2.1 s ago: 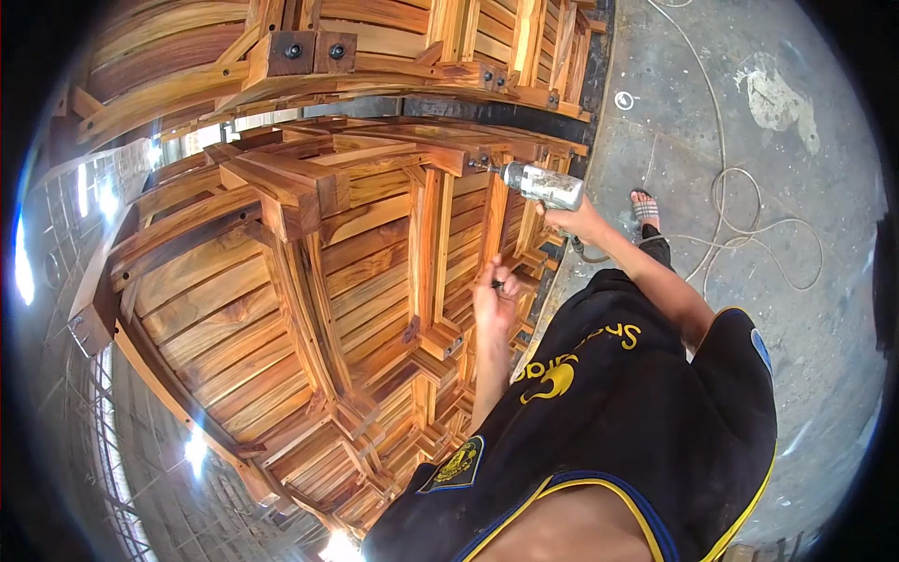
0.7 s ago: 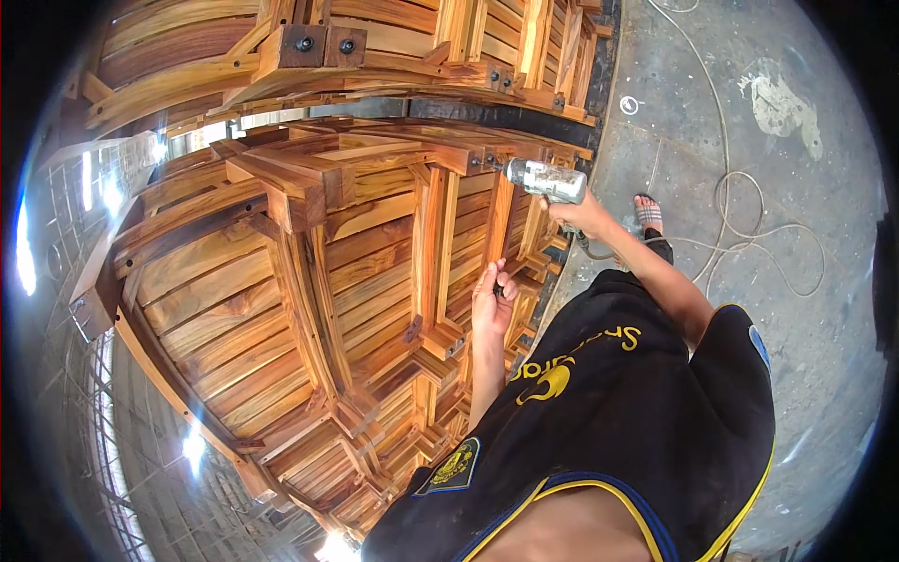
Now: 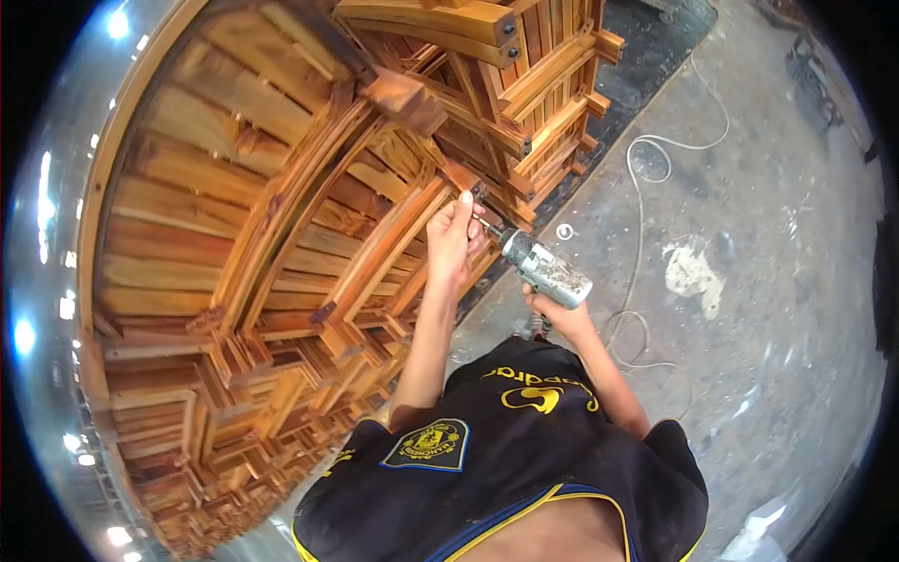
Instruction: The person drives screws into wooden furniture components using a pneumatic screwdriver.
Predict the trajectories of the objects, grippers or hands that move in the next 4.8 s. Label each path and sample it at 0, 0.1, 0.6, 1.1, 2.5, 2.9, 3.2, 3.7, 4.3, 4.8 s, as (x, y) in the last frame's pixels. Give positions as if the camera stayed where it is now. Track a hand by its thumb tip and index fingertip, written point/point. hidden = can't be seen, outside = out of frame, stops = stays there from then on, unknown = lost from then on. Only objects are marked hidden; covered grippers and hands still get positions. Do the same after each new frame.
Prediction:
silver power screwdriver: (546, 270) (542, 271) (546, 302) (535, 318) (529, 316) (531, 316) (530, 283) (534, 213) (514, 191) (510, 190)
handful of black screw-on feet: (468, 233) (459, 244) (452, 275) (459, 279) (429, 280) (439, 275) (445, 242) (451, 180) (436, 170) (433, 167)
screw with black foot: (475, 215) (468, 219) (462, 231) (455, 243) (434, 259) (447, 256) (451, 218) (455, 153) (438, 129) (435, 124)
left hand: (463, 195)/(478, 213) (457, 197)/(472, 216) (442, 238)/(470, 239) (455, 268)/(470, 257) (421, 242)/(438, 257) (439, 237)/(452, 254) (433, 201)/(452, 217) (440, 137)/(457, 151) (430, 133)/(448, 125) (433, 131)/(449, 120)
right hand: (528, 300)/(527, 278) (524, 305)/(522, 282) (515, 335)/(517, 311) (510, 358)/(510, 335) (511, 351)/(508, 328) (517, 345)/(515, 324) (517, 313)/(519, 290) (539, 234)/(534, 208) (517, 212)/(525, 187) (512, 218)/(516, 179)

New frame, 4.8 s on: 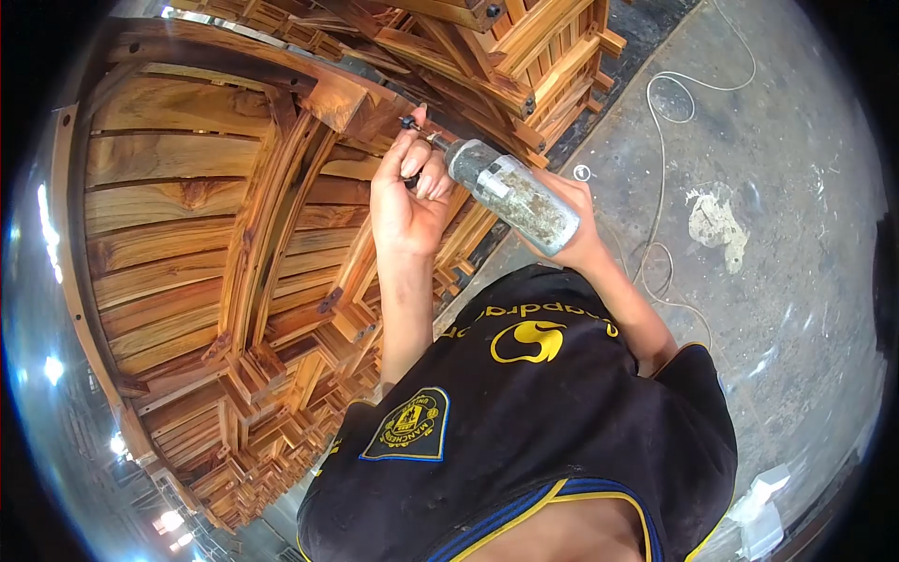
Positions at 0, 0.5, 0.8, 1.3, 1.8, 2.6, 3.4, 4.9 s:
handful of black screw-on feet: (412, 180) (410, 180) (410, 180) (410, 180) (410, 180) (408, 180) (394, 212) hidden
right hand: (515, 229)/(517, 181) (514, 227)/(517, 178) (515, 228)/(516, 185) (509, 232)/(515, 183) (507, 234)/(515, 180) (505, 235)/(512, 186) (510, 229)/(516, 181) (500, 231)/(497, 201)

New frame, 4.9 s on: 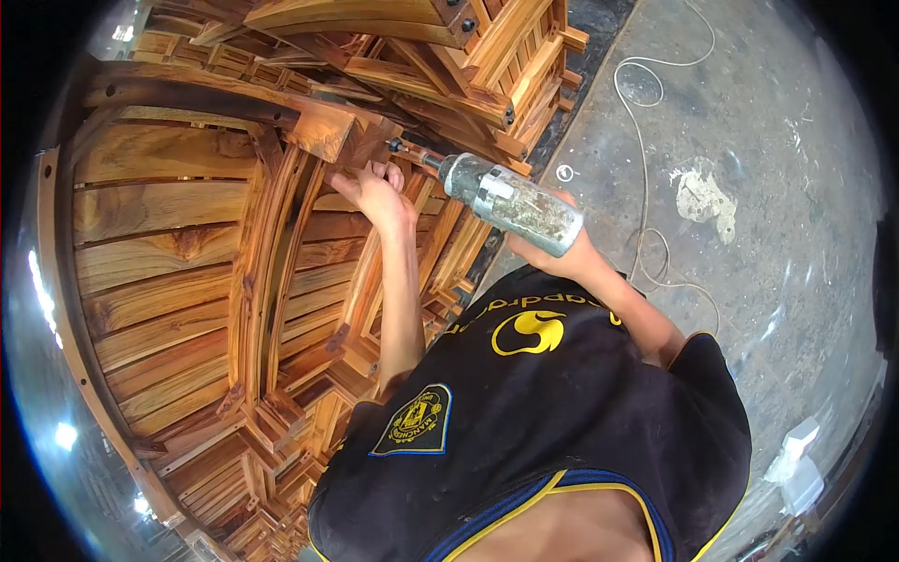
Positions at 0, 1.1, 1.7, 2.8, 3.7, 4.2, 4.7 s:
silver power screwdriver: (510, 202) (514, 193) (516, 192) (518, 179) (529, 188) (549, 251) (557, 260)
handful of black screw-on feet: hidden hidden hidden (464, 245) (446, 251) (432, 248) (438, 254)
left hand: (368, 164)/(350, 161) (368, 165)/(351, 155) (372, 166)/(348, 152) (456, 226)/(470, 218) (424, 228)/(447, 219) (395, 204)/(431, 214) (416, 205)/(448, 219)
right hand: (505, 242)/(499, 213) (514, 237)/(505, 213) (514, 233)/(506, 209) (511, 223)/(502, 204) (519, 230)/(511, 216) (549, 288)/(537, 264) (556, 291)/(547, 274)

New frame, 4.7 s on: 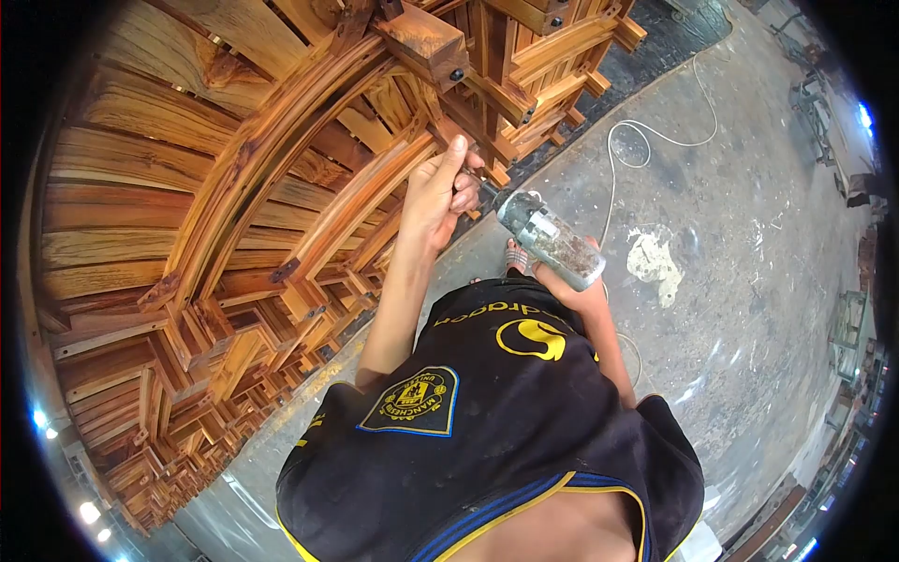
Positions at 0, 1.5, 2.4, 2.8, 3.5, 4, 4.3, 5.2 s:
silver power screwdriver: (551, 239) (539, 210) (549, 172) (552, 172) (548, 172) (555, 166) (554, 165) (547, 158)
handful of black screw-on feet: (454, 192) hidden (448, 131) (446, 136) hidden hidden hidden hidden
screw with black foot: (465, 167) (467, 127) (450, 79) (448, 78) (395, 91) (382, 101) (379, 94) (407, 84)
left hand: (454, 139)/(475, 164) (468, 95)/(488, 116) (455, 78)/(483, 65) (448, 89)/(475, 78) (352, 41)/(341, 22) (365, 43)/(342, 22) stops
right hand: (541, 268)/(539, 249) (531, 237)/(539, 211) (540, 204)/(545, 171) (541, 200)/(546, 170) (542, 201)/(551, 163) (540, 202)/(544, 164) (536, 201)/(540, 164) (527, 198)/(531, 170)

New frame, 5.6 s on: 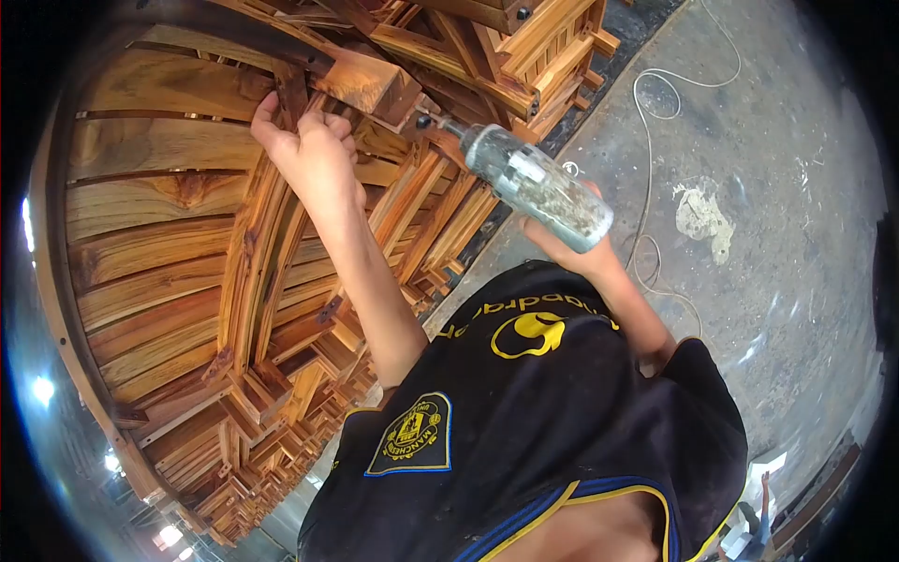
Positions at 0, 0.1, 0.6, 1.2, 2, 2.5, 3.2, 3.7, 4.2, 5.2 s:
silver power screwdriver: (537, 185) (552, 188) (615, 238) (666, 248) (707, 257) (683, 242) (693, 229) (721, 222) (677, 191) (595, 251)
handful of black screw-on feet: hidden hidden (412, 236) (551, 279) (661, 139) hidden hidden hidden (582, 231) (475, 254)
screw with black foot: hidden hidden hidden hidden hidden (642, 131) hidden hidden hidden (458, 210)
left hand: (315, 114)/(285, 97) (315, 115)/(284, 99) (404, 199)/(420, 187) (561, 251)/(575, 247) (667, 132)/(670, 133) (642, 137)/(637, 141) (652, 148)/(647, 151) (663, 142)/(669, 156) (565, 209)/(585, 214) (430, 211)/(475, 217)
right hand: (523, 225)/(521, 201) (535, 228)/(535, 200) (608, 261)/(614, 254) (637, 386)/(638, 391) (699, 267)/(699, 267) (679, 243)/(679, 245) (688, 229)/(685, 227) (712, 236)/(711, 236) (674, 215)/(672, 213) (588, 285)/(582, 268)

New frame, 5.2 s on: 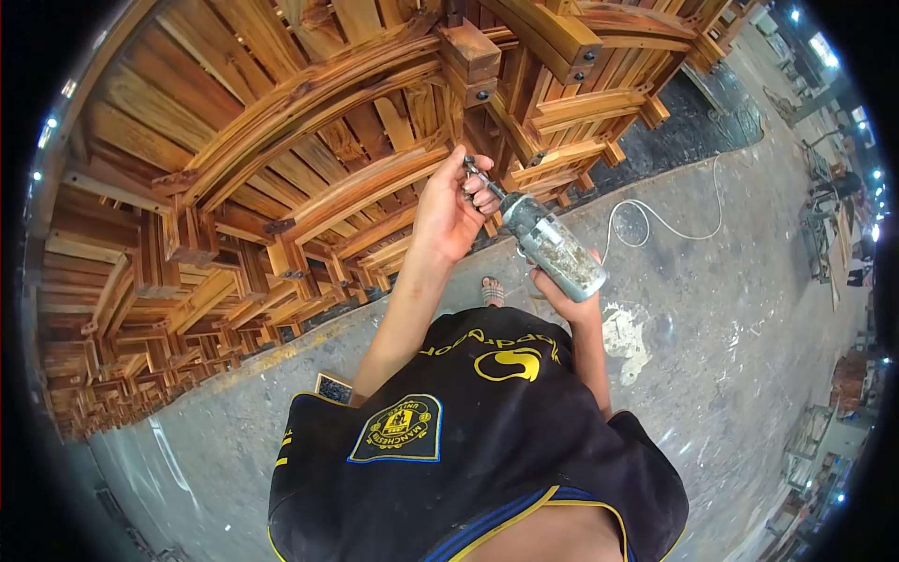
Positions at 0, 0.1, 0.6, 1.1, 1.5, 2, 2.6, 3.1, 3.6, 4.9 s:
silver power screwdriver: (552, 246) (553, 241) (552, 228) (547, 185) (553, 165) (552, 165) (556, 163) (554, 167) (551, 162) (551, 153)
handful of black screw-on feet: (468, 194) (471, 188) (485, 167) (487, 136) (482, 129) hidden hidden hidden hidden hidden
screw with black foot: (469, 163) (472, 155) (484, 140) (486, 95) (489, 78) (488, 78) (486, 78) (487, 78) (486, 77) (483, 72)
left hand: (456, 146)/(485, 165) (459, 140)/(488, 159) (478, 119)/(501, 138) (482, 89)/(513, 101) (492, 98)/(514, 86) (427, 73)/(422, 43) (426, 39)/(404, 22) (431, 41)/(403, 21) (431, 42)/(403, 23) (442, 179)/(441, 167)
right hand: (534, 274)/(537, 254) (538, 268)/(542, 246) (542, 253)/(550, 227) (541, 208)/(551, 182) (546, 191)/(551, 160) (543, 192)/(546, 165) (540, 192)/(545, 170) (535, 194)/(540, 166) (529, 190)/(537, 164) (535, 181)/(534, 168)

